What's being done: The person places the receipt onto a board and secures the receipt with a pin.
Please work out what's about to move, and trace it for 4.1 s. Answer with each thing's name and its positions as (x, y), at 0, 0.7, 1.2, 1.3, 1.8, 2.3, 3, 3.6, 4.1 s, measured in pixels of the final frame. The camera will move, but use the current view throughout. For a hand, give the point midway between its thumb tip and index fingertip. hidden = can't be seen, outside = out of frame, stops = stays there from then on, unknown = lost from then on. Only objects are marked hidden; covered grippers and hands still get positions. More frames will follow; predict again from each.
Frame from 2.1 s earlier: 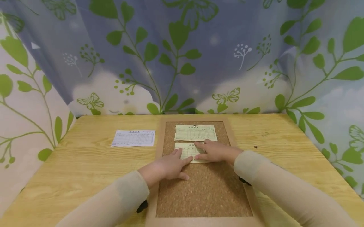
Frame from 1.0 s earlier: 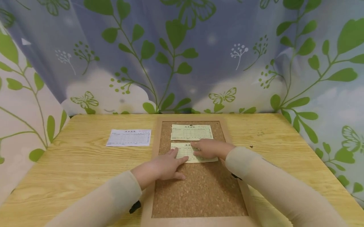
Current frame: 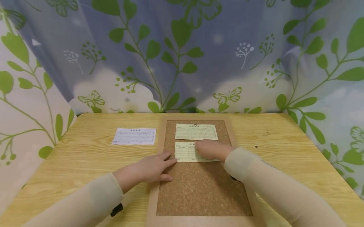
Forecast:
white paper receipt: (134, 136) (134, 136) (134, 136) (134, 136) (134, 136) (134, 136) (135, 136) (131, 146) (131, 142)
left hand: (176, 166) (164, 158) (147, 149) (145, 148) (133, 140) (123, 136) (122, 139) (120, 141) (118, 138)
right hand: (196, 146) (189, 150) (172, 146) (169, 146) (159, 147) (156, 149) (156, 148) (156, 145) (157, 145)

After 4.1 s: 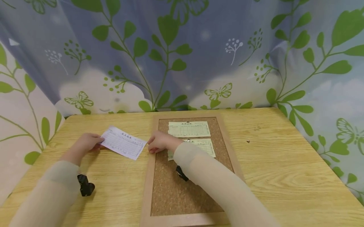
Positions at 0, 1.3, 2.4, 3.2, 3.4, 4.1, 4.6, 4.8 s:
white paper receipt: (123, 143) (126, 141) (140, 149) (151, 155) (155, 156) (167, 159) (177, 162) (181, 162)
left hand: (109, 139) (112, 144) (123, 154) (131, 161) (134, 162) (144, 166) (154, 168) (158, 169)
right hand: (150, 145) (150, 140) (165, 146) (176, 151) (180, 152) (191, 155) (200, 156) (203, 157)

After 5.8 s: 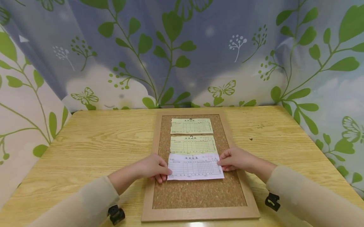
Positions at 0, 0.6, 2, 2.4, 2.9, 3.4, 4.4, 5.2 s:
right hand: (216, 162) (216, 164) (215, 163) (220, 157) (235, 145) (252, 137) (246, 137) (245, 140)

